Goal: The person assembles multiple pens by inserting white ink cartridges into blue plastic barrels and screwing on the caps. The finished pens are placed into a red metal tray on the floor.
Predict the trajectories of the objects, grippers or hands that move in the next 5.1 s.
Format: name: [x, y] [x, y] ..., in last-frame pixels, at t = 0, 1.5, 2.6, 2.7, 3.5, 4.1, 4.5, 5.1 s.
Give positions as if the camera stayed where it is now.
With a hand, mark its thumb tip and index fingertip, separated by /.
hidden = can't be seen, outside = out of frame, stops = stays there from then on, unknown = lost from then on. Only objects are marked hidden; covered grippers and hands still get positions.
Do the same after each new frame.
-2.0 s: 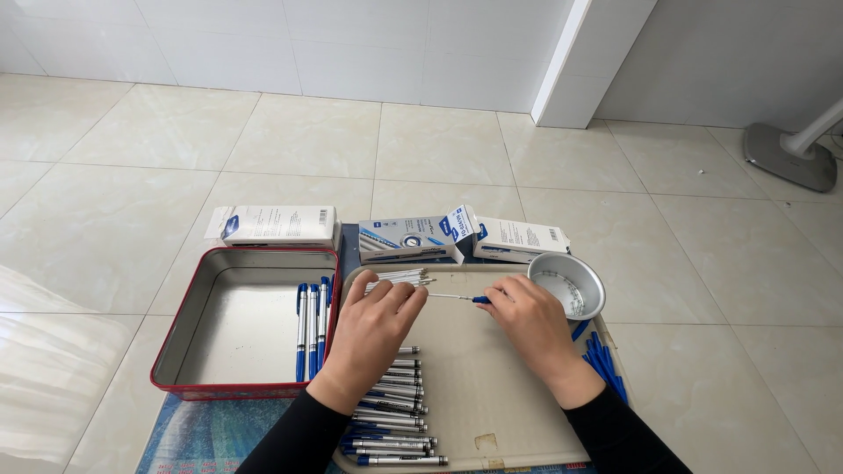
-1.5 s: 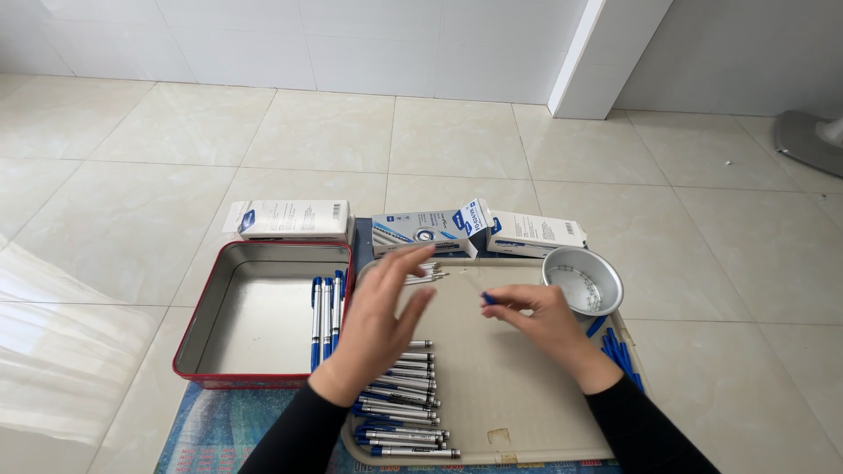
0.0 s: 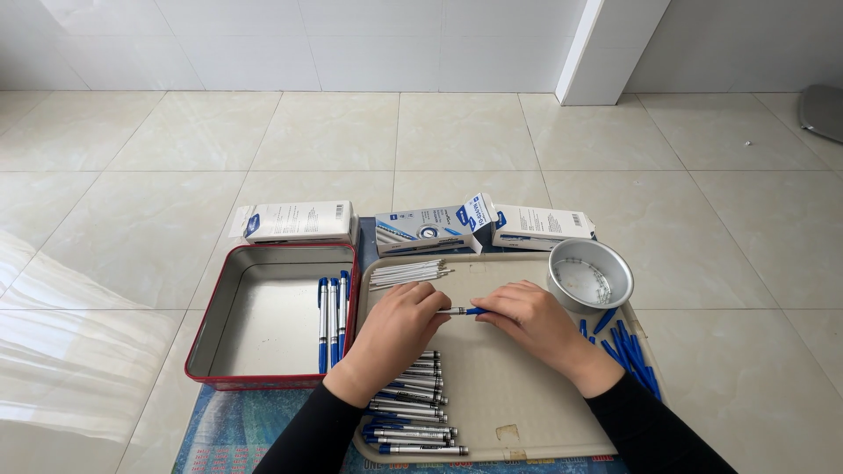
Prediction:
white pen barrel with blue clip: [445, 312] [447, 308] [449, 310] [450, 311] [461, 318] [374, 298] [362, 292] [346, 287]
blue pen tip section: [478, 311] [487, 309] [482, 309] [484, 311] [483, 318] [428, 343] [415, 342] [406, 333]
left hand: [444, 317]/[445, 312] [447, 310]/[447, 310] [449, 311]/[449, 311] [449, 312]/[449, 311] [456, 320]/[454, 315] [346, 269]/[384, 295] [333, 264]/[393, 250] [314, 268]/[366, 255]
right hand: [478, 313]/[470, 306] [478, 307]/[473, 308] [482, 309]/[471, 309] [484, 299]/[466, 302] [481, 316]/[482, 335] [481, 310]/[465, 322] stops

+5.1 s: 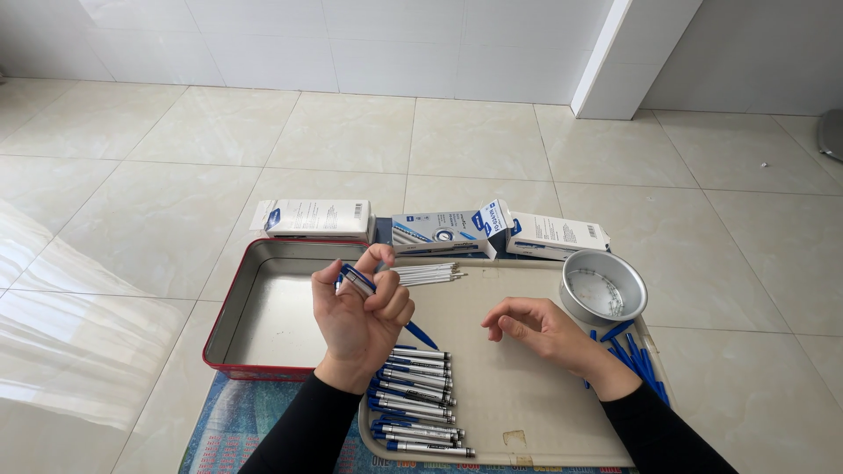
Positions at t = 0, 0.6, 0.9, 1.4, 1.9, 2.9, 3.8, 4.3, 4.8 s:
white pen barrel with blue clip: [365, 286] [363, 284] [366, 286] [356, 277] [299, 230] hidden [338, 299] stops
blue pen tip section: [421, 336] [422, 334] [419, 336] [414, 326] hidden hidden [331, 340] stops
white ink refill: hidden hidden hidden hidden hidden hidden [448, 261] [459, 257] [516, 297]
left hand: [336, 265]/[387, 256] [334, 266]/[381, 263] [341, 267]/[378, 268] [310, 257]/[372, 253] [286, 238]/[302, 218] [371, 273]/[380, 261] [418, 291]/[421, 271] [435, 271]/[441, 265] [482, 294]/[494, 298]
right hand: [495, 316]/[482, 331] [494, 316]/[479, 329] [492, 318]/[479, 331] [492, 319]/[479, 331] [493, 319]/[481, 330] [519, 289]/[505, 300] [578, 279]/[576, 272] [585, 282]/[580, 275] [549, 319]/[543, 313]

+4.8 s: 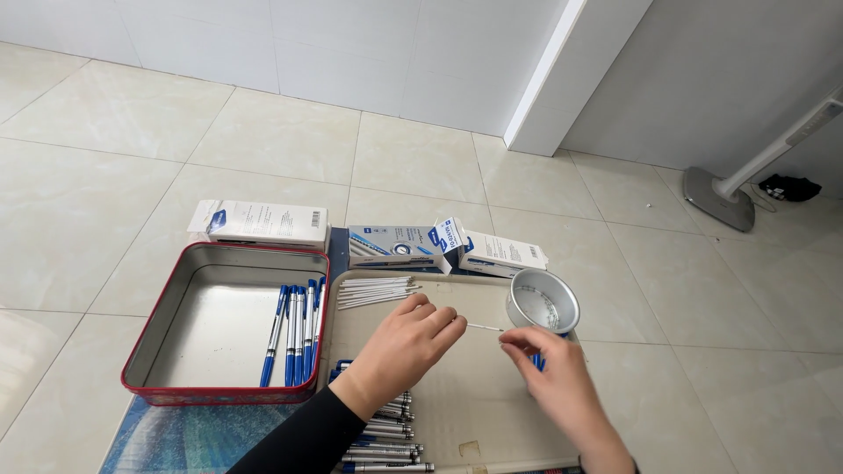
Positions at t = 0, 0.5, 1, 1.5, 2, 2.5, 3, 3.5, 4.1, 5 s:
white ink refill: [477, 327] [479, 336] [479, 335] [479, 337] [473, 331] [465, 319] [464, 322] [446, 297] [436, 360] [447, 301]
blue pen tip section: hidden hidden hidden hidden [520, 371] [503, 334] [496, 335] [465, 305] [472, 366] [478, 312]
white pen barrel with blue clip: [407, 381] [407, 381] [407, 381] [407, 381] [407, 381] [407, 381] [407, 381] [407, 381] [410, 357] [423, 288]
left hand: [443, 323]/[456, 327] [442, 329]/[456, 333] [439, 328]/[456, 331] [437, 331]/[451, 338] [441, 328]/[452, 331] [428, 314]/[440, 316] [431, 321]/[442, 320] [435, 294]/[444, 288] [404, 350]/[407, 349] [396, 295]/[407, 289]
right hand: [503, 348]/[497, 341] [505, 346]/[499, 343] [505, 346]/[498, 344] [513, 348]/[508, 334] [516, 373]/[526, 374] [502, 340]/[503, 337] [494, 342]/[495, 338] [463, 311]/[456, 300] [474, 353]/[468, 339] [475, 315]/[469, 312]

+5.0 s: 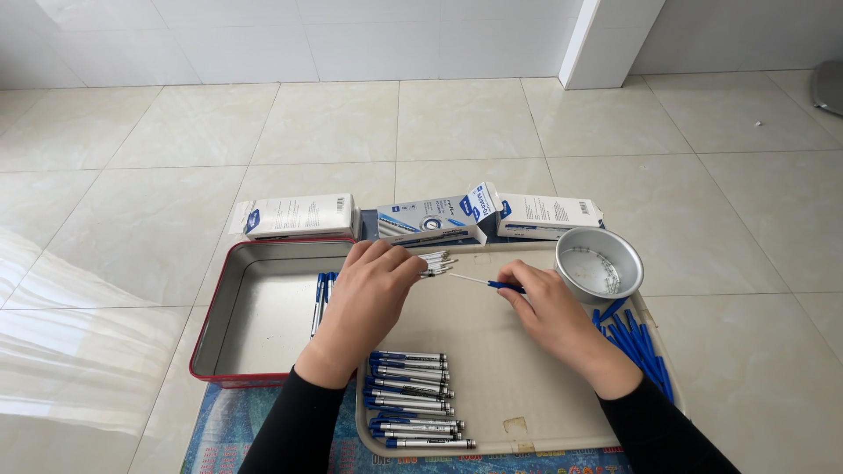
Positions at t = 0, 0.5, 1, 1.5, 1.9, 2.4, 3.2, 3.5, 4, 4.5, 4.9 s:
blue pen tip section: [504, 286] [488, 299] [487, 292] [479, 292] [484, 293] [484, 293] [473, 305] [479, 295] [430, 334] stops
white pen barrel with blue clip: [424, 271] [447, 296] [446, 292] [448, 293] [447, 293] [448, 294] [445, 301] [432, 272] [390, 285] [390, 280] [385, 279]
left hand: [411, 277]/[421, 270] [444, 298]/[450, 291] [451, 296]/[453, 293] [448, 295]/[449, 292] [448, 297]/[449, 292] [448, 298]/[450, 293] [446, 304]/[446, 313] [463, 283]/[414, 217] [366, 255]/[429, 297] [363, 253]/[445, 255] [356, 254]/[443, 265]
right hand: [502, 290]/[496, 286] [484, 300]/[474, 294] [482, 288]/[474, 279] [486, 277]/[475, 299] [473, 296]/[468, 294] [466, 303]/[462, 291] [475, 301]/[465, 321] [475, 294]/[460, 306] [465, 297]/[451, 305] stops

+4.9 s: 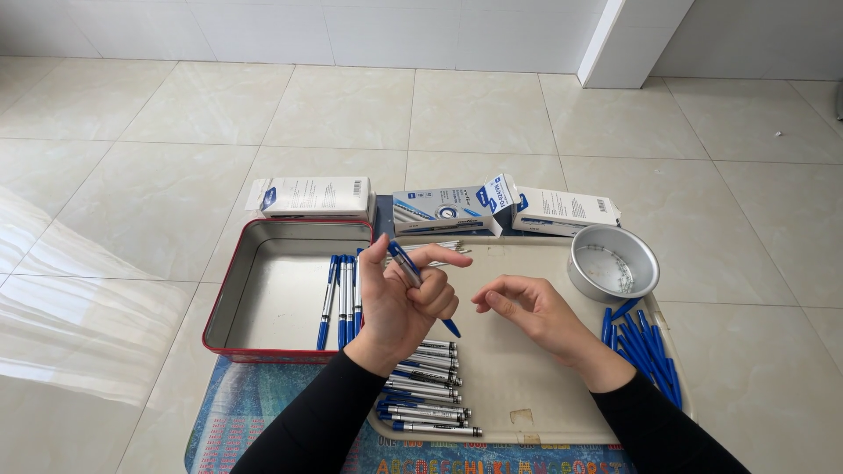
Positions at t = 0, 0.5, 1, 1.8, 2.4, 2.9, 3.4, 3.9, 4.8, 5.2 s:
blue pen tip section: [450, 325] [448, 324] [447, 327] [419, 312] [373, 278] [364, 286] [356, 294] [349, 301] stops
white pen barrel with blue clip: [408, 267] [405, 262] [410, 267] [361, 265] [365, 215] [348, 261] stops
left hand: [380, 240]/[467, 257] [378, 237]/[460, 253] [385, 243]/[453, 251] [338, 242]/[387, 262] [365, 221]/[385, 207] [330, 282]/[350, 247] [343, 280]/[350, 258] [409, 285]/[419, 269] [413, 273]/[416, 278] [416, 273]/[425, 267]
right hand: [483, 292]/[468, 301] [483, 292]/[468, 301] [480, 292]/[468, 303] [481, 293]/[469, 305] [483, 286]/[472, 297] [609, 263]/[598, 270] [614, 258]/[610, 254] [578, 264]/[566, 261] [577, 263]/[579, 263] [586, 263]/[586, 265]

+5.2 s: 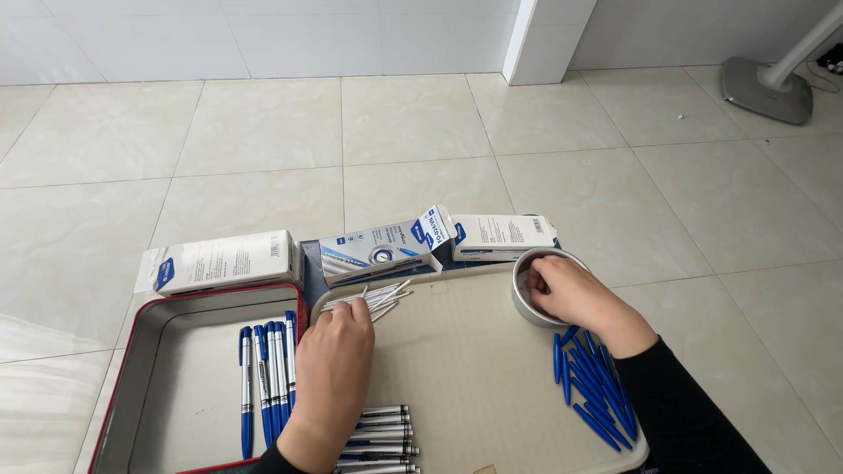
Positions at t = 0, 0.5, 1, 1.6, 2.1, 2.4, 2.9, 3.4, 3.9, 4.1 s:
white ink refill: [385, 296] [458, 336] [470, 341] [474, 346] [469, 340] [465, 340] [460, 340] [451, 338] [431, 355] [403, 377]
blue pen tip section: hidden hidden hidden hidden hidden [558, 352] [549, 337] [499, 346] [486, 351] [476, 370]
small metal spring: hidden [536, 320] [525, 339] [514, 342] [506, 333] [502, 335] [497, 333] [489, 329] [457, 360] [443, 374]
left hand: [345, 335]/[355, 328] [406, 351]/[423, 332] [413, 351]/[430, 334] [420, 363]/[437, 345] [416, 364]/[432, 339] [412, 353]/[427, 341] [405, 351]/[422, 342] [397, 350]/[412, 343] [383, 361]/[398, 350] [341, 383]/[364, 375]
right hand: [533, 292]/[534, 294] [543, 327]/[539, 327] [537, 343]/[534, 347] [534, 349]/[525, 331] [540, 349]/[565, 345] [535, 354]/[564, 356] [546, 358]/[558, 349] [513, 353]/[490, 321] [485, 362]/[483, 352] [476, 379]/[473, 368]

